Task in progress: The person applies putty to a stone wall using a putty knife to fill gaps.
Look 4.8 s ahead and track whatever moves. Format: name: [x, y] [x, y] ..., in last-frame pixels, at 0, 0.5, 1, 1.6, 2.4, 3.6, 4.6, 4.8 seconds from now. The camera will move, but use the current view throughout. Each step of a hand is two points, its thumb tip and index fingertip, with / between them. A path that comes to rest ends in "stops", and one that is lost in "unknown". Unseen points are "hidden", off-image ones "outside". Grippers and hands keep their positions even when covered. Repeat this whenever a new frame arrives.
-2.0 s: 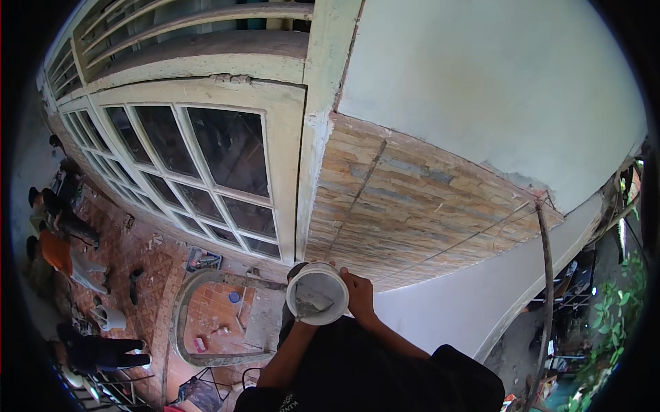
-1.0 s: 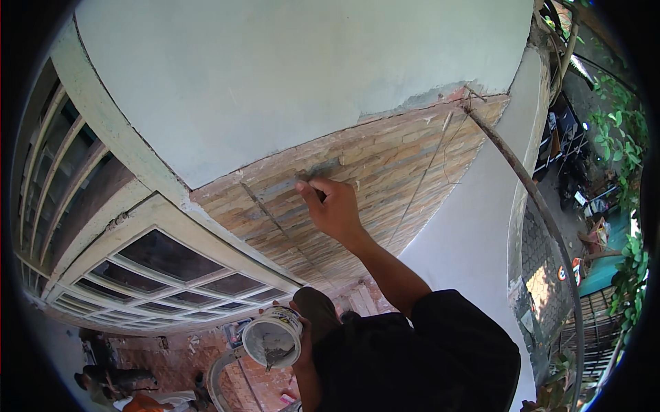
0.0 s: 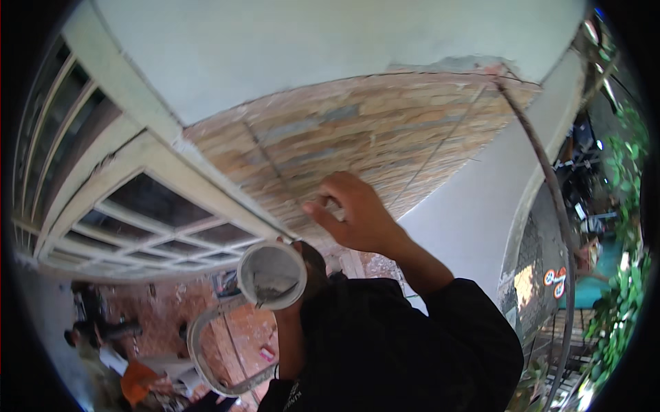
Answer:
white plastic putty tub: [272, 274] [288, 270] [295, 270] [278, 250] [285, 240] [295, 260] [278, 267] [281, 267]
metal putty knife: [270, 293] [284, 289] [298, 277] [324, 224] [262, 125] [273, 118] [317, 123] [305, 102]
left hand: [254, 268]/[272, 243] [244, 272]/[258, 238] [248, 276]/[260, 243] [239, 263]/[251, 232] [253, 256]/[272, 230] [264, 273]/[281, 247] [253, 286]/[266, 260] [255, 284]/[269, 258]
right hand: [306, 209]/[326, 204] [306, 321]/[298, 296] [300, 282]/[307, 275] [345, 204]/[348, 223] [308, 147]/[276, 127] [293, 156]/[271, 133] [349, 134]/[336, 112] [342, 114]/[325, 107]

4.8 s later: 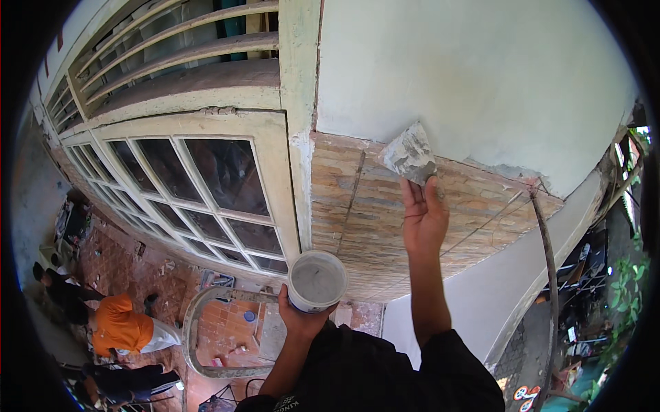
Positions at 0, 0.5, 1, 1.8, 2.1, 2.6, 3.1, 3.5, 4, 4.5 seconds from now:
metal putty knife: [414, 161] [383, 167] [381, 190] [383, 185] [381, 162] [382, 163] [386, 165] [369, 249] [334, 280] [330, 286]
left hand: [286, 284]/[309, 268] [276, 286]/[299, 269] [292, 281]/[315, 266] [287, 284]/[310, 269] [284, 284]/[307, 269] [276, 282]/[299, 265] [282, 279]/[304, 263] [286, 280]/[308, 265] [273, 277]/[295, 261] [282, 280]/[302, 264]
right hand: [435, 179]/[424, 170] [378, 167]/[368, 179] [380, 189]/[373, 200] [378, 182]/[369, 194] [374, 165]/[366, 174] [378, 161]/[371, 172] [385, 165]/[373, 174] [374, 262]/[373, 265] [351, 284]/[340, 262] [336, 292]/[317, 272]

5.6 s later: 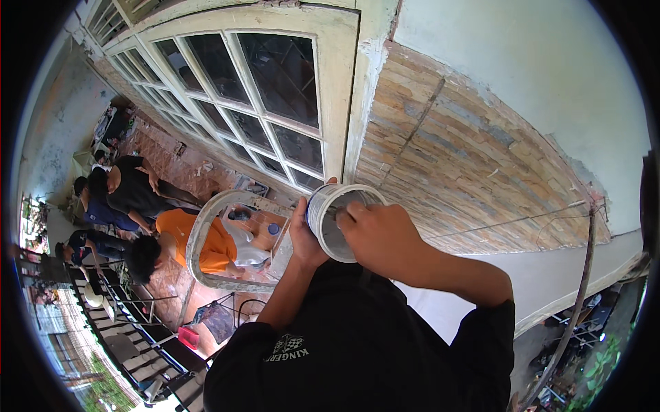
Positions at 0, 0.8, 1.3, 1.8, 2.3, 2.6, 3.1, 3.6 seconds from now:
white plastic putty tub: [343, 220] [356, 215] [344, 206] [347, 204] [342, 208] [342, 206] [337, 197] [356, 215]
metal putty knife: [340, 213] [373, 211] [367, 211] [361, 211] [361, 219] [356, 231] [380, 222] [422, 81]
left hand: [302, 198]/[334, 181] [317, 185]/[351, 176] [304, 190]/[335, 170] [302, 187]/[333, 169] [288, 190]/[320, 160] [288, 187]/[318, 162] [287, 185]/[313, 163] [312, 202]/[341, 187]
right hand: [356, 234]/[351, 221] [388, 228]/[380, 215] [348, 246]/[342, 238] [364, 220]/[374, 217] [370, 229]/[375, 223] [354, 243]/[358, 235] [400, 198]/[383, 210] [444, 118]/[431, 84]

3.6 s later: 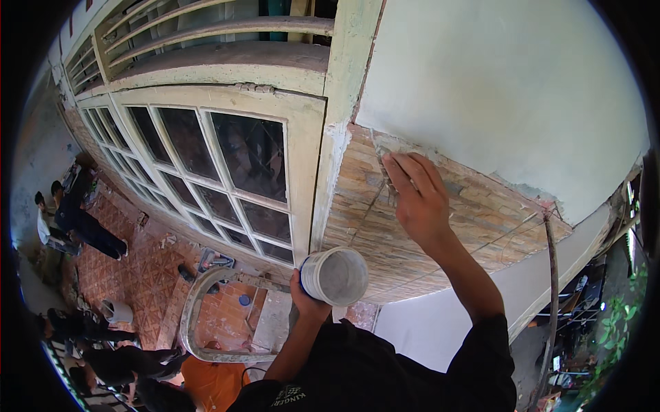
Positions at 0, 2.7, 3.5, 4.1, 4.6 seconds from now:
white plastic putty tub: [334, 276] [341, 271] [334, 259] [334, 264] [355, 270]
metal putty knife: [383, 157] hidden hidden [377, 246] [406, 247]
left hand: [292, 270]/[316, 253] [308, 256]/[329, 252] [298, 250]/[322, 245] [292, 262]/[318, 252] [309, 262]/[340, 252]
right hand: [403, 183]/[391, 158] [355, 279]/[348, 278] [346, 262]/[348, 250] [379, 230]/[372, 234] [422, 231]/[403, 227]

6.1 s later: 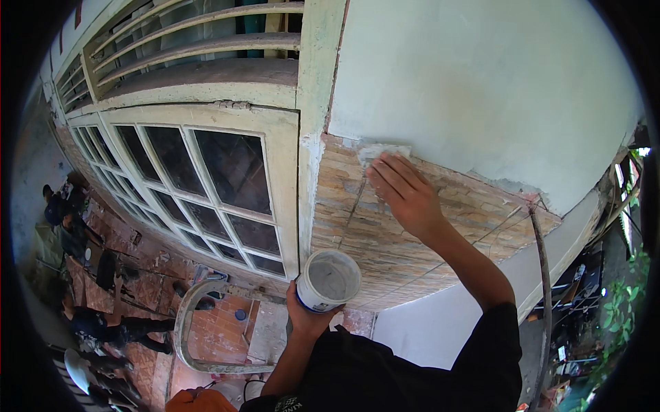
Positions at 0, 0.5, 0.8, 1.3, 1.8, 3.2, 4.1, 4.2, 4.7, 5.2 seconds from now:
white plastic putty tub: [328, 280] [325, 281] [325, 281] [327, 278] [327, 273] [327, 272] [324, 279] [323, 280] [325, 280] [314, 291]
metal putty knife: [381, 156] [397, 161] [431, 170] [388, 151] [395, 161] [400, 182] [374, 232] [374, 234] [374, 241] [215, 278]
left hand: [292, 282]/[319, 267] [290, 281]/[317, 268] [289, 281]/[317, 270] [287, 281]/[313, 268] [285, 276]/[310, 266] [286, 277]/[311, 265] [283, 281]/[309, 270] [283, 282]/[309, 271] [286, 280]/[311, 270] [291, 289]/[307, 277]
right hand: [385, 187]/[375, 169] [397, 192]/[390, 171] [434, 198]/[425, 181] [400, 181]/[386, 159] [416, 176]/[398, 159] [423, 202]/[405, 188] [397, 243]/[381, 232] [397, 245]/[380, 233] [395, 250]/[379, 240] [262, 293]/[230, 288]

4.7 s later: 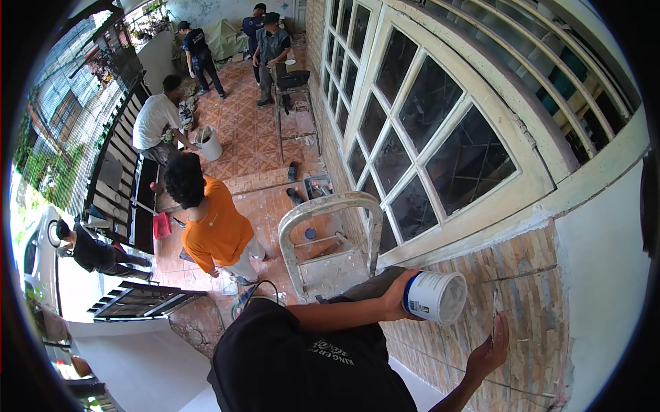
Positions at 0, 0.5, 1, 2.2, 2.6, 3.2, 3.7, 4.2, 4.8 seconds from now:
white plastic putty tub: [435, 297] [415, 293] [425, 276] [423, 268] [418, 263] [421, 281] [424, 290] [423, 295] [428, 297]
metal putty knife: [495, 312] [431, 219] hidden [474, 291] [465, 287] [433, 293] [553, 295] [532, 274] [554, 268]
left hand: [416, 267]/[434, 280] [407, 274]/[422, 280] [420, 269]/[435, 280] [400, 244]/[424, 249] [398, 233]/[425, 241] [413, 241]/[433, 255] [414, 252]/[434, 269] [415, 259]/[434, 276] [418, 261]/[438, 278]
right hand: [495, 333]/[498, 316] [441, 266]/[439, 239] [240, 94]/[245, 89] [478, 302]/[479, 285] [467, 302]/[472, 286] [421, 318]/[430, 294] [543, 313]/[557, 296] [525, 292]/[532, 275] [544, 287]/[556, 267]

